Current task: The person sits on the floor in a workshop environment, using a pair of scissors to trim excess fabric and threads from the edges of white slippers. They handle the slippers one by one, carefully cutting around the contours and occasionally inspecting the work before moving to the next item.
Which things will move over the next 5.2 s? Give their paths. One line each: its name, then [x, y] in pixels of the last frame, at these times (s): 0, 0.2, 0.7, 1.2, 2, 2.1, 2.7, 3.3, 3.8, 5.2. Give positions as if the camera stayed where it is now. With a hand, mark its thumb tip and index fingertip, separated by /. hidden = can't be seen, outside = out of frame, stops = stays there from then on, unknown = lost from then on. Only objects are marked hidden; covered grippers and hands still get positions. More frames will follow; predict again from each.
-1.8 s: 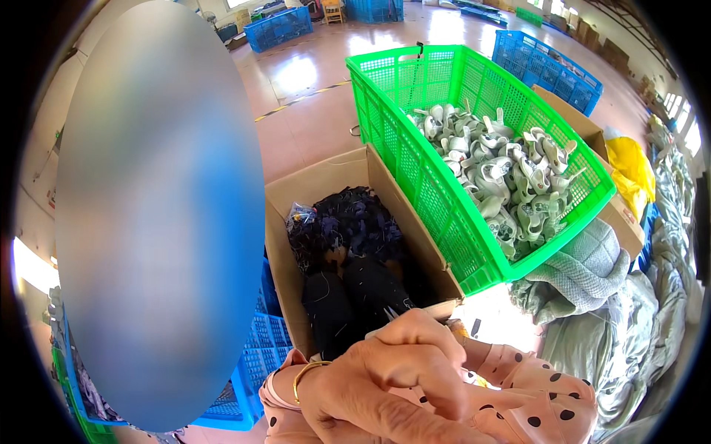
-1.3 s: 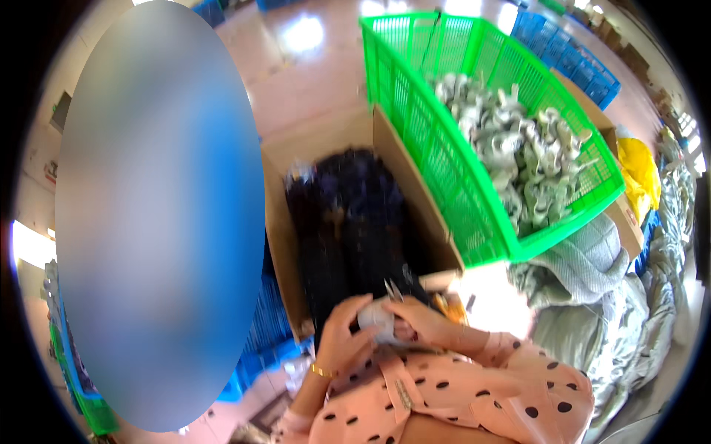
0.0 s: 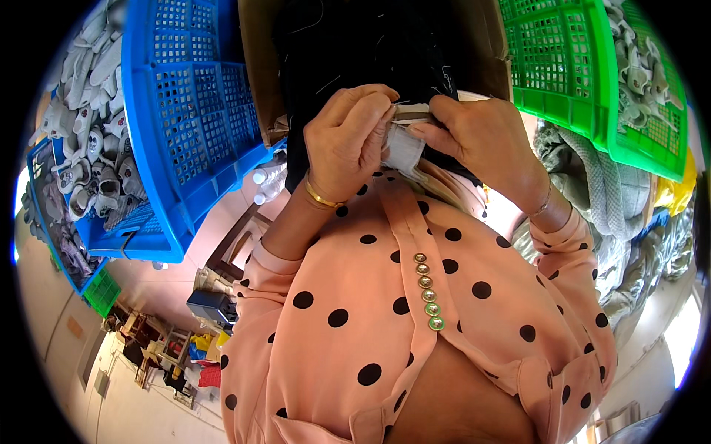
small white slipper with cartoon print: [402, 142] [402, 136] [414, 128] [425, 140] [422, 140] [422, 140] [421, 142] [417, 144] [419, 144] [412, 144]
metal thread snips: [420, 113] [420, 110] [438, 84] [461, 100] [455, 105] [454, 104] [451, 106] [455, 109] [456, 117] [448, 88]
left hand: [389, 107]/[389, 105] [382, 98]/[378, 86] [405, 151]/[416, 100] [406, 131]/[403, 109] [400, 126]/[402, 103] [402, 126]/[403, 106] [397, 128]/[397, 127] [369, 93]/[384, 98] [417, 104]/[400, 131] [378, 160]/[391, 143]
right hand: [413, 133]/[448, 124] [413, 125]/[445, 118] [416, 112]/[428, 79] [434, 113]/[446, 96] [428, 114]/[443, 101] [428, 114]/[443, 101] [425, 118]/[443, 103] [430, 120]/[444, 103] [428, 123]/[440, 104] [430, 101]/[456, 99]

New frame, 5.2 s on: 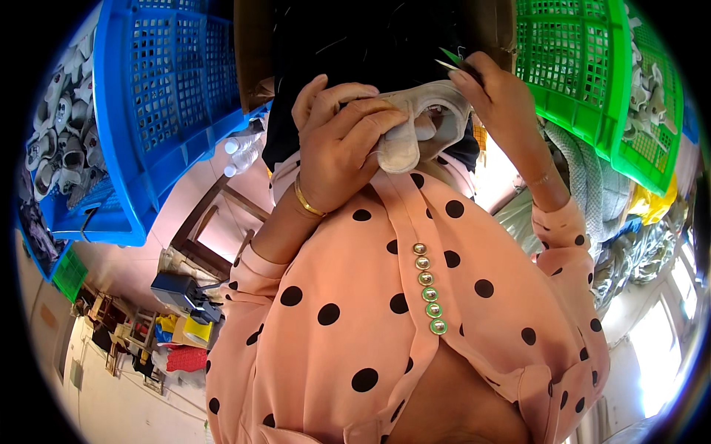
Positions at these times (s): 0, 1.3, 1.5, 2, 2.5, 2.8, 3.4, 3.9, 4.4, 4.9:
small white slipper with cartoon print: [420, 120] [425, 129] [425, 127] [413, 116] [391, 151] [391, 156] [394, 156] [392, 159] [399, 155] [408, 67]
metal thread snips: [464, 68] [449, 135] [442, 133] [444, 100] [474, 71] [459, 71] [451, 101] [446, 94] [503, 55] [472, 72]
left hand: [380, 134]/[401, 115] [404, 135]/[409, 125] [403, 134]/[408, 128] [379, 126]/[391, 98] [401, 120]/[403, 114] [405, 114]/[412, 106] [398, 108]/[406, 99] [394, 115]/[403, 104] [403, 123]/[410, 107] [418, 111]/[429, 96]
right hand: [445, 78]/[469, 81] [440, 152]/[477, 148] [436, 148]/[475, 147] [431, 110]/[451, 109] [438, 80]/[429, 82] [431, 78]/[431, 85] [438, 118]/[489, 113] [435, 110]/[468, 111] [452, 65]/[481, 52] [435, 87]/[462, 99]

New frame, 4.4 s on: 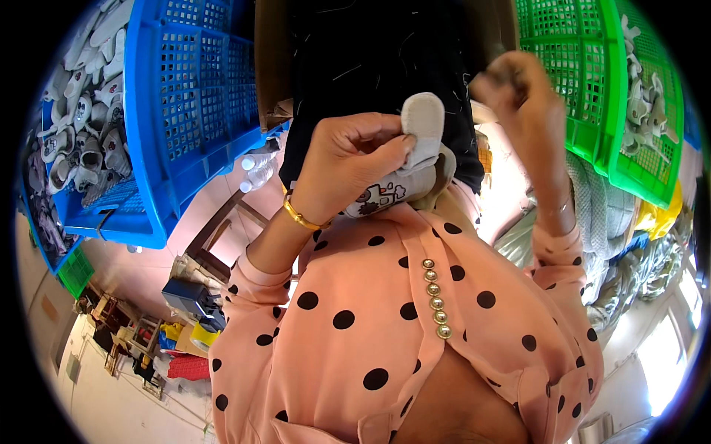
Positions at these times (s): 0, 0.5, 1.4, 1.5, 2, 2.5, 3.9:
small white slipper with cartoon print: [407, 178] [415, 98] [423, 159] [426, 157] [426, 155] [422, 152] [413, 152]
metal thread snips: [502, 82] [472, 101] [468, 95] [469, 115] [465, 118] [474, 112] [462, 117]
left hand: [411, 148]/[417, 133] [424, 137]/[433, 124] [422, 123]/[424, 119] [425, 119]/[426, 115] [431, 115]/[432, 112] [417, 108]/[421, 102] [421, 111]/[417, 111]
right hand: [456, 93]/[482, 80] [439, 116]/[463, 126] [451, 108]/[467, 109] [458, 128]/[490, 123] [462, 132]/[502, 132] [444, 112]/[453, 118] [448, 133]/[490, 127]

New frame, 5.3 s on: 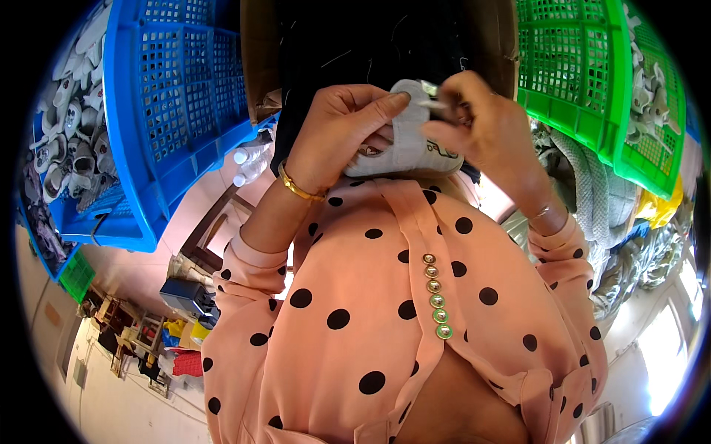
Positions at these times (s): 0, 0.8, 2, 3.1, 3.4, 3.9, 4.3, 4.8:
small white slipper with cartoon print: [404, 147] [394, 137] [396, 81] [386, 79] [386, 77] [379, 62] stops
metal thread snips: [444, 105] [427, 84] [476, 60] [452, 115] [448, 111] [450, 110] [448, 111] [459, 100]
left hand: [403, 99]/[403, 111] [384, 73]/[386, 80] [388, 141]/[405, 120] [393, 144]/[403, 137] [392, 142]/[404, 136] [400, 140]/[406, 130] [393, 140]/[402, 129] [390, 137]/[398, 127]
right hand: [426, 121]/[452, 98] [403, 97]/[410, 104] [456, 66]/[444, 70] [441, 134]/[484, 118] [435, 129]/[473, 114] [443, 132]/[492, 118] [444, 128]/[496, 117] [434, 115]/[436, 118]

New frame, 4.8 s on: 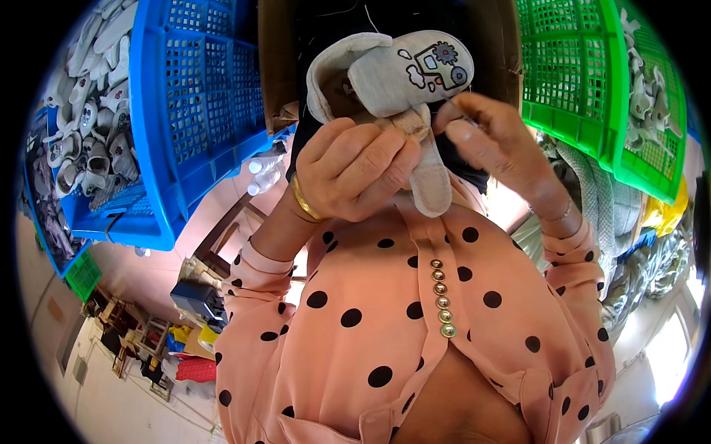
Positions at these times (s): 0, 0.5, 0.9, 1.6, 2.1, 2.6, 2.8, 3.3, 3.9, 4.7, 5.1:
small white slipper with cartoon print: [393, 80] [408, 75] [392, 79] [409, 46] [410, 99] [412, 112] [409, 124] [426, 136] [427, 142] [408, 134] [407, 143]
metal thread snips: [463, 113] [463, 103] [458, 94] [467, 108] [486, 97] [476, 129] [479, 129] [467, 132] [448, 147] [442, 146] [437, 134]
left hand: [401, 148]/[409, 138] [398, 134]/[404, 112] [338, 79]/[331, 78] [412, 115]/[411, 110] [390, 154]/[384, 148] [426, 154]/[412, 118] [444, 170]/[439, 137] [414, 147]/[410, 132] [421, 134]/[418, 131] [369, 119]/[377, 82] [390, 130]/[398, 116]
right hand: [441, 127]/[443, 130] [434, 137]/[421, 128] [429, 129]/[426, 122] [429, 121]/[426, 109] [458, 108]/[458, 99] [448, 139]/[454, 113] [450, 139]/[454, 113] [450, 141]/[455, 125] [441, 156]/[467, 159] [430, 161]/[453, 147] [429, 144]/[433, 115]

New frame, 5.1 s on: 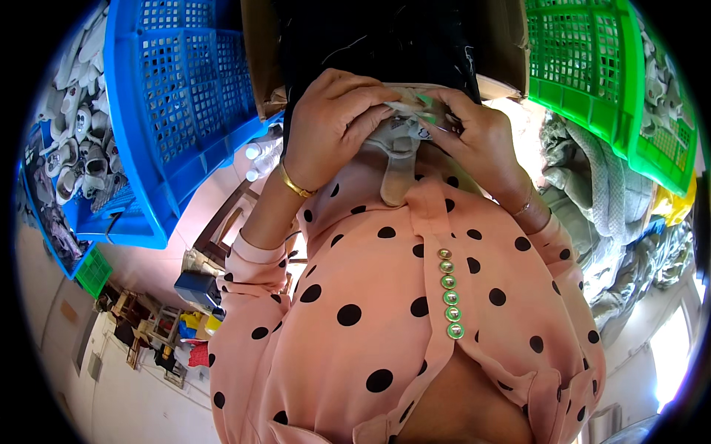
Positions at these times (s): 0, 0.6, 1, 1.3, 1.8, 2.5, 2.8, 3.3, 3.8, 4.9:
small white slipper with cartoon print: [402, 124] [386, 170] [384, 170] [382, 171] [381, 173] [381, 173] [381, 172] [380, 173] [385, 166] [381, 171]
metal thread snips: [435, 113] [441, 114] [427, 129] [413, 126] [409, 129] [410, 128] [408, 129] [408, 129] [430, 112] [423, 102]
left hand: [383, 111]/[390, 96] [376, 138]/[385, 130] [367, 140]/[376, 130] [365, 139]/[374, 127] [368, 142]/[377, 131] [368, 141]/[376, 128] [369, 141]/[379, 131] [370, 140]/[377, 131] [373, 137]/[380, 129] [368, 134]/[378, 133]
right hand: [427, 125]/[431, 93] [409, 136]/[411, 124] [419, 150]/[449, 123] [407, 145]/[440, 125] [403, 147]/[434, 130] [405, 144]/[436, 126] [403, 147]/[434, 131] [400, 147]/[434, 132] [407, 127]/[409, 119] [409, 118]/[424, 94]

